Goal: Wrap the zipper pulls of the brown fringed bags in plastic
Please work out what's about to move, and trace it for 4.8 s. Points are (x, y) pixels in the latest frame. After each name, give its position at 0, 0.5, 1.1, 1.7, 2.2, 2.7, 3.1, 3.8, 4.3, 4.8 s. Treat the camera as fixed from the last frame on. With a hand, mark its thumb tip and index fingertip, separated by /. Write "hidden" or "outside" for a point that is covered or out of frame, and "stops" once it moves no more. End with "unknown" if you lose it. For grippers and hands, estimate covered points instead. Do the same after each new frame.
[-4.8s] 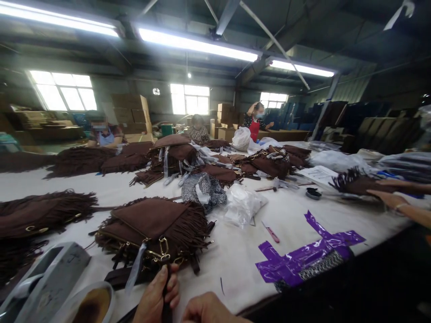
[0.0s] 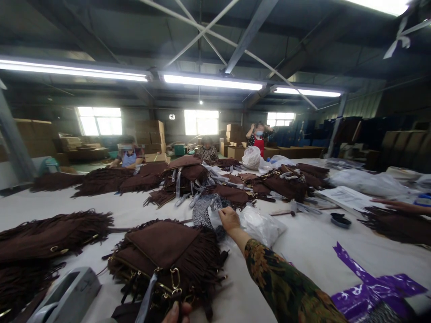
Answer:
brown fringed bag: hidden hidden (170, 252) (168, 258) (163, 265) (162, 262) (165, 261) (168, 257) (167, 263) (163, 263)
clear plastic sleeve: (215, 216) (223, 205) outside outside outside outside outside outside outside outside
right hand: (220, 211)/(219, 214) (230, 198)/(227, 200) outside outside outside outside outside outside outside (182, 297)/(182, 313)

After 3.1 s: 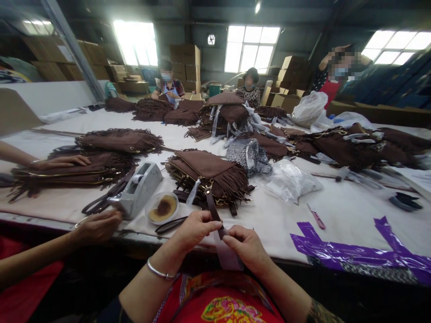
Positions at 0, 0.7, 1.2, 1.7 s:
clear plastic sleeve: (228, 250) (233, 258) (233, 265) (230, 233)
left hand: (221, 224)/(221, 226) (213, 189)/(217, 197) (216, 192)/(217, 198) (213, 191)/(215, 199)
right hand: (225, 237)/(224, 241) (229, 242)/(237, 252) (229, 242)/(233, 255) (218, 194)/(217, 203)

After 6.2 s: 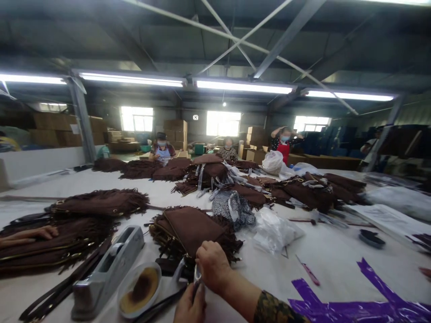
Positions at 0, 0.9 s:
clear plastic sleeve: (197, 285) outside
right hand: (199, 262)/(197, 263) (199, 283)/(200, 286)

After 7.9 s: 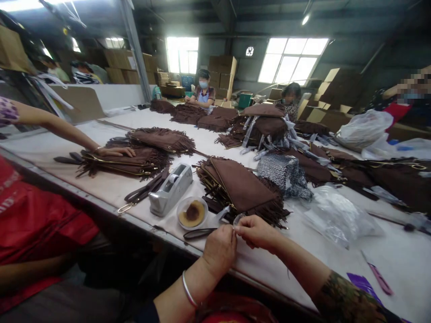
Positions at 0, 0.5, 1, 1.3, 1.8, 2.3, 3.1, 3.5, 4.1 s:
clear plastic sleeve: (237, 223) (236, 224) (239, 232) (228, 269) (221, 279) (233, 293) (251, 286) (253, 284) (255, 287)
left hand: (233, 233)/(235, 237) (233, 233)/(231, 219) (236, 232)/(238, 238) (239, 232)/(240, 242) (239, 239)/(242, 246) (245, 246)/(248, 258) (242, 239)/(239, 244) (235, 231)/(235, 235) (245, 235)/(241, 240)
right hand: (234, 228)/(242, 236) (237, 228)/(240, 232) (244, 235)/(249, 241) (245, 236)/(248, 244) (240, 238)/(241, 242) (244, 242)/(244, 251) stops

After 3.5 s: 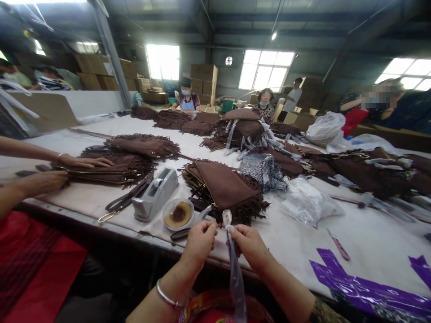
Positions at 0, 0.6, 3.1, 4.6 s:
brown fringed bag: (224, 185) (224, 184) (244, 115) (244, 115)
brown fringed bag: hidden hidden (239, 181) (226, 184)
left hand: (218, 224)/(218, 228) (227, 226)/(224, 232) (226, 187)/(223, 190) (226, 212)/(227, 203)

